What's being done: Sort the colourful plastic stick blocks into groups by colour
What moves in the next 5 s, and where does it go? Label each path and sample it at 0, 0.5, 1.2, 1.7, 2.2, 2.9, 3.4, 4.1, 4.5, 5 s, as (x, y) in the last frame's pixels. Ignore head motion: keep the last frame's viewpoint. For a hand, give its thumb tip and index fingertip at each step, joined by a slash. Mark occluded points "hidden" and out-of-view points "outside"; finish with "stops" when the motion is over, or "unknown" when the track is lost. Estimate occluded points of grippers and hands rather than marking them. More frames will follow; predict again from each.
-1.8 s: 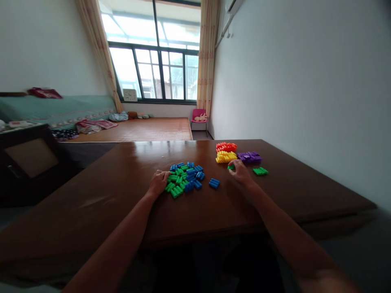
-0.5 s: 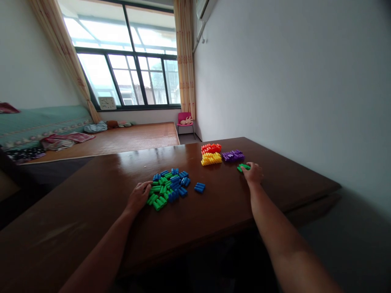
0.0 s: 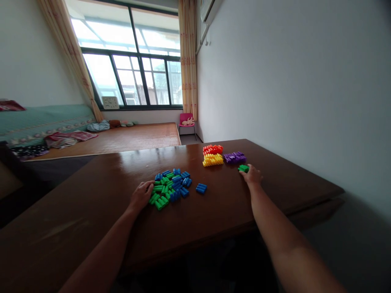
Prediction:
green stick block: (161, 203) (161, 203) (161, 203) (194, 176) (220, 172) (249, 168) stops
green stick block: hidden hidden hidden (171, 191) (171, 191) (171, 191) (171, 191) (169, 194) (170, 200) (185, 183)
left hand: (152, 185)/(155, 183) (153, 186)/(156, 184) (154, 186)/(157, 184) (153, 185)/(157, 184) (153, 185)/(155, 184) (153, 185)/(155, 183) (154, 186)/(156, 184) (154, 186)/(157, 185) (156, 188)/(161, 185) (156, 189)/(161, 187)
right hand: (240, 170)/(248, 165) (235, 166)/(240, 160) (173, 194)/(171, 188) (196, 180)/(195, 174) unknown

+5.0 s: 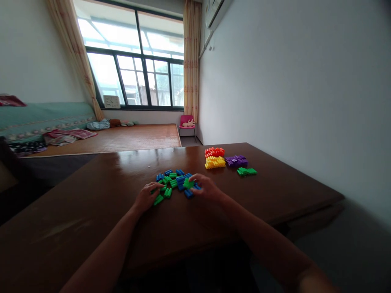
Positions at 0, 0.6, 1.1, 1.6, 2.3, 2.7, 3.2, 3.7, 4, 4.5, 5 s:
green stick block: (189, 184) (251, 169) stops
green stick block: hidden (173, 184) (173, 184) (173, 184) (170, 186) (206, 169) (242, 180) stops
green stick block: hidden hidden hidden hidden hidden (165, 180) (165, 180) (165, 180) (165, 180) (164, 180) (205, 167)
left hand: (159, 189)/(164, 188) (160, 189)/(163, 188) (159, 189)/(163, 188) (154, 188)/(161, 185) (155, 189)/(161, 186) (155, 188)/(161, 186) (156, 188)/(161, 186) (156, 187)/(160, 185) (153, 185)/(158, 183) stops
right hand: (193, 188)/(192, 181) (249, 169)/(253, 169) (256, 168)/(256, 168) (205, 176)/(202, 171) (172, 190)/(168, 180) (205, 173)/(207, 164) (242, 184)/(245, 180) (246, 174)/(249, 170) (205, 181)/(203, 176) (163, 182)/(165, 177) (209, 170)/(209, 165)

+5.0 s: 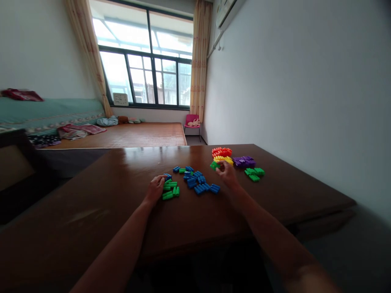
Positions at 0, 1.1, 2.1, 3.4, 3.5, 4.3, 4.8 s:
green stick block: (215, 165) (259, 178) (255, 178) hidden hidden hidden hidden
green stick block: (167, 195) (167, 195) (172, 194) (255, 181) (261, 180) (261, 180) hidden
green stick block: (176, 191) (176, 191) (176, 191) (176, 191) (176, 191) (220, 167) (263, 176)
right hand: (219, 168)/(219, 164) (266, 171)/(262, 175) (175, 195)/(171, 191) (252, 172)/(250, 167) (229, 176)/(225, 172) (223, 173)/(224, 168) (263, 177)/(265, 175)

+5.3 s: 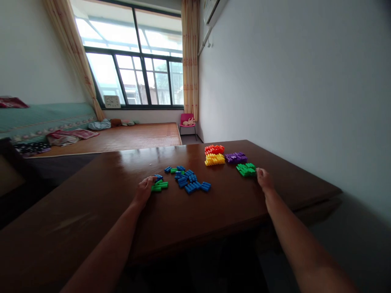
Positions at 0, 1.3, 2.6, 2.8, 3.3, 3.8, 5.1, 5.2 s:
green stick block: (164, 185) (173, 185) (257, 171) (256, 172) (254, 174) (254, 174) hidden hidden
green stick block: (156, 189) (156, 189) (169, 187) (169, 188) (169, 190) hidden (255, 172) (255, 172)
left hand: (152, 177)/(157, 178) (164, 189)/(167, 186) (168, 192)/(171, 184) (167, 191)/(171, 184) (156, 177)/(160, 177) stops
right hand: (258, 169)/(256, 170) (177, 188)/(173, 182) (258, 173)/(258, 172) (262, 172)/(258, 170) (226, 171)/(224, 167) unknown

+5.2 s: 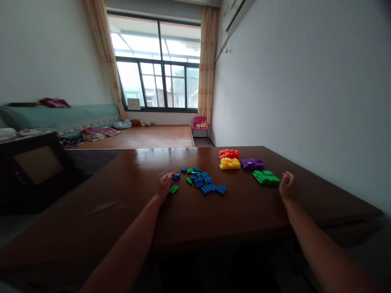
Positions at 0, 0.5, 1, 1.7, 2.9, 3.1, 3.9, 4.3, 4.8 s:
green stick block: (174, 190) (174, 190) (180, 194) (192, 198) (267, 176) (276, 178) (266, 177) (274, 180) (274, 180)
small green stick block: (189, 181) (189, 181) (189, 181) (189, 181) (189, 181) (189, 181) (184, 180) stops
blue stick block: hidden hidden hidden hidden (211, 188) (211, 188) (211, 188) (211, 188) (202, 183)
left hand: (173, 174)/(175, 176) (169, 174)/(173, 175) (169, 173)/(173, 175) (171, 174)/(173, 175) (172, 174)/(175, 176) (172, 175)/(176, 177) (191, 187)/(196, 181) (178, 180)/(184, 178) (178, 178)/(183, 176)
right hand: (285, 174)/(283, 172) (181, 192)/(173, 190) (182, 194)/(177, 194) (206, 187)/(201, 184) (269, 177)/(268, 173) (273, 176)/(274, 172) (267, 178)/(263, 173) (208, 174)/(205, 173) (200, 184)/(199, 181)

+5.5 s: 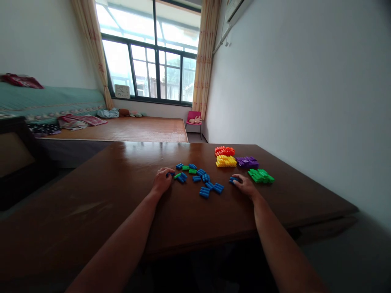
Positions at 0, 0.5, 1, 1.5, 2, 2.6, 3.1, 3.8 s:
blue stick block: (218, 188) (218, 188) (238, 177) (237, 175) (234, 174) (237, 176) (237, 176) hidden
blue stick block: (205, 177) (205, 177) (205, 177) (205, 177) (205, 177) (205, 177) (217, 179) (226, 174)
right hand: (236, 181)/(233, 176) (221, 181)/(220, 177) (244, 174)/(241, 174) (240, 171)/(240, 173) (230, 174)/(230, 170) (213, 181)/(204, 175) (217, 183)/(216, 177) (229, 171)/(230, 170)

